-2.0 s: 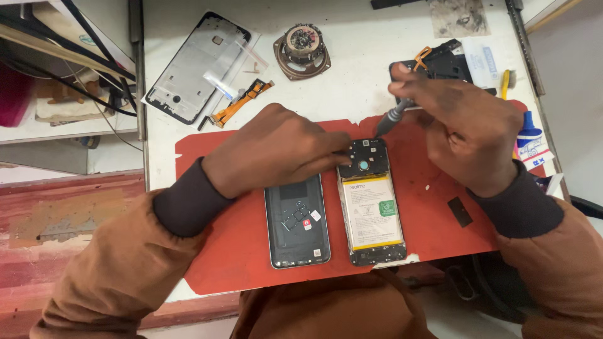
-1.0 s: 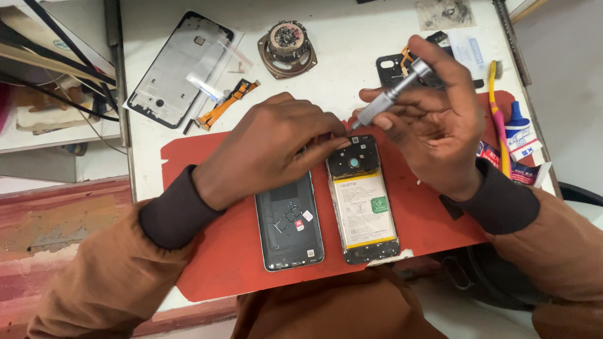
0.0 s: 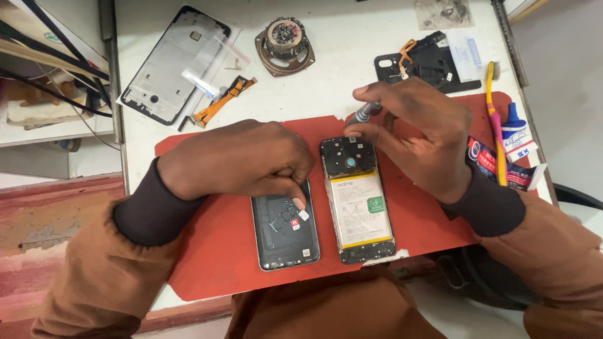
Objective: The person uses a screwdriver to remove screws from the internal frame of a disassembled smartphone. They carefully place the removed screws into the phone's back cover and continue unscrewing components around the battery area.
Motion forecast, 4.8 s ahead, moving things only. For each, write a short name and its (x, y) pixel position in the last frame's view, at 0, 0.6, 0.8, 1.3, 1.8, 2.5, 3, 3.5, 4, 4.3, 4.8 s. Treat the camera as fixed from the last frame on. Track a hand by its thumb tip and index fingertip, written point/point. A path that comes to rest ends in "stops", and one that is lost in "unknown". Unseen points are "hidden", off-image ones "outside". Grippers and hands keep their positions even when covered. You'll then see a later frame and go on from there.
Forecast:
left hand: (300, 207)/(282, 182) (310, 198)/(282, 180) (310, 197)/(291, 179) (316, 180)/(312, 172) (327, 179)/(321, 171) (320, 165)/(325, 149) (316, 163)/(322, 148) stops
right hand: (351, 132)/(362, 91) (375, 120)/(351, 99) (393, 109)/(359, 86) (384, 106)/(373, 81) (379, 110)/(373, 83) (378, 113)/(371, 86) (413, 104)/(375, 85) (372, 121)/(372, 86) (400, 105)/(376, 85) (402, 105)/(375, 85) (374, 113)/(370, 84)

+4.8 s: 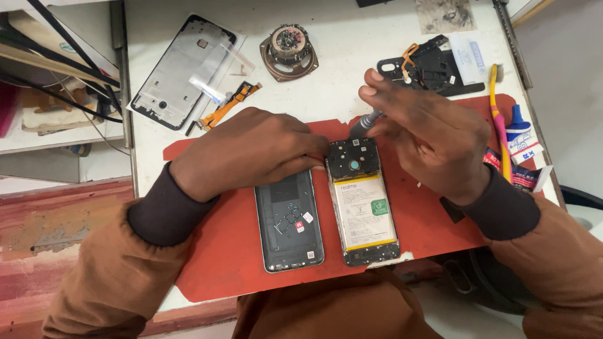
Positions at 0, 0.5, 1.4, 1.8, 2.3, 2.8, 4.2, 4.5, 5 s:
gray precision screwdriver: (368, 120) (374, 104) (366, 118) (364, 126) (363, 128) (362, 126) (364, 124) (362, 122) (360, 120)
left hand: (317, 162)/(322, 155) (332, 157)/(317, 141) (302, 191)/(300, 181) (292, 200)/(293, 191) (307, 201)/(287, 181) (313, 187)/(305, 173) (300, 186)/(311, 178) (293, 193)/(304, 186) (296, 191)/(322, 172)
right hand: (375, 116)/(369, 87) (369, 117)/(389, 48) (364, 138)/(366, 80) (359, 140)/(361, 108) (358, 142)/(360, 117) (369, 138)/(362, 104) (395, 117)/(367, 96) (364, 135)/(365, 95) (356, 137)/(358, 85)

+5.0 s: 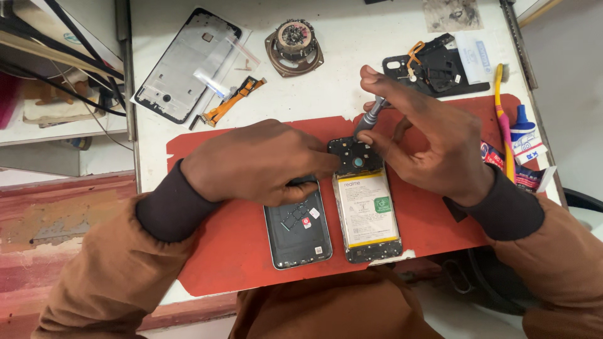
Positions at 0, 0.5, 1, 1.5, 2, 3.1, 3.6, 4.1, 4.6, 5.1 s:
gray precision screwdriver: (369, 118) (369, 119) (371, 116) (371, 118) (372, 120) (365, 120) (381, 113) (355, 124) (350, 131) (346, 138)
left hand: (301, 188)/(328, 170) (308, 194)/(314, 181) (306, 185)/(303, 175) (304, 184)/(298, 177) (302, 185)/(295, 178) (329, 173)/(325, 153) (341, 162)/(333, 147) (301, 190)/(305, 179) (294, 190)/(292, 166) (288, 140)/(292, 133)
right hand: (364, 135)/(370, 82) (363, 136)/(370, 84) (368, 133)/(373, 79) (376, 131)/(371, 83) (376, 129)/(376, 88) (360, 147)/(362, 80) (375, 137)/(404, 65) (354, 153)/(359, 82) (345, 150)/(346, 114) (356, 150)/(348, 122)

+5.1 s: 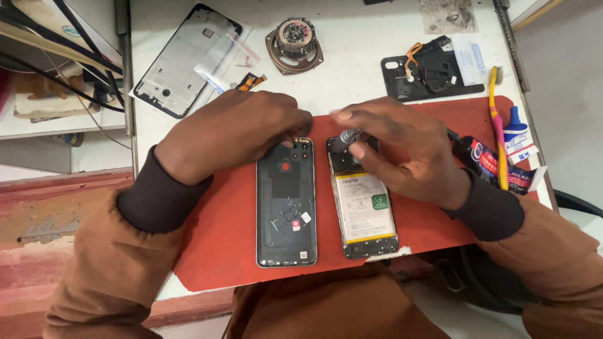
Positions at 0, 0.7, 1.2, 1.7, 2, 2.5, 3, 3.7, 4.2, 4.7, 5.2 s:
left hand: (288, 138)/(293, 131) (290, 134)/(292, 125) (284, 154)/(282, 151) (285, 160)/(283, 150) (274, 165)/(278, 152) (286, 147)/(274, 138) (304, 101)/(293, 92) (264, 106)/(273, 108) (293, 126)/(283, 115) (259, 100)/(275, 96) (268, 113)/(274, 113)
right hand: (357, 149)/(350, 121) (366, 137)/(347, 125) (376, 129)/(348, 117) (359, 131)/(345, 112) (360, 129)/(345, 110) (360, 130)/(344, 107) (359, 134)/(346, 108) (368, 129)/(347, 104) (367, 130)/(353, 102) (384, 128)/(360, 101) (371, 128)/(360, 94)

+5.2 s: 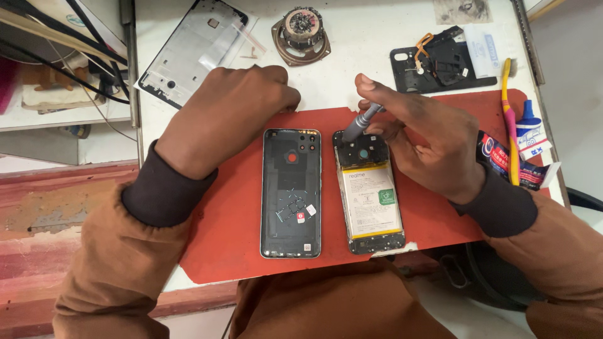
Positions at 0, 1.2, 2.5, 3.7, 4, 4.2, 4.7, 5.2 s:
gray precision screwdriver: (362, 121) (362, 120) (362, 118) (361, 120) (363, 121) (363, 122) (363, 125) (372, 107)
left hand: (272, 105)/(279, 105) (271, 106)/(275, 108) (302, 88)/(302, 69) (304, 54)/(299, 45) (326, 93)/(318, 83) (324, 107)/(318, 96) (327, 145)/(331, 132) (331, 155)/(328, 134)
right hand: (378, 121)/(367, 85) (363, 133)/(367, 86) (363, 131)/(366, 82) (376, 125)/(367, 86) (374, 124)/(370, 86) (387, 114)/(369, 82) (371, 132)/(371, 97) (368, 124)/(389, 59)

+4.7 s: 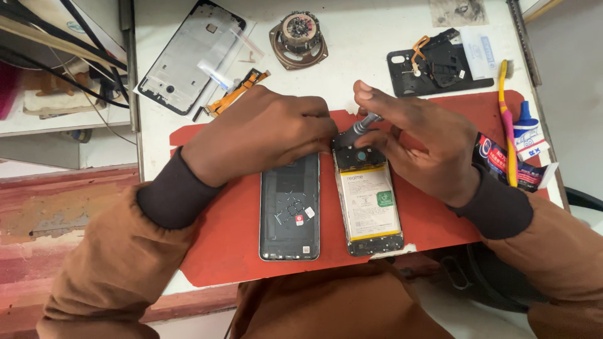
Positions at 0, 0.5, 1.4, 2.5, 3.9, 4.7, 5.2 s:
gray precision screwdriver: (360, 126) (369, 108) (370, 106) (350, 108) (356, 118) stops
left hand: (324, 147)/(328, 134) (329, 156)/(325, 136) (315, 150)/(305, 141) (321, 156)/(307, 138) (316, 95)/(307, 77) (316, 125)/(310, 112) (322, 145)/(316, 136)
right hand: (368, 134)/(367, 99) (365, 126)/(385, 61) (367, 123)/(386, 61) (346, 120)/(338, 76) (393, 105)/(355, 79) (357, 120)/(356, 76) (384, 105)/(351, 79)

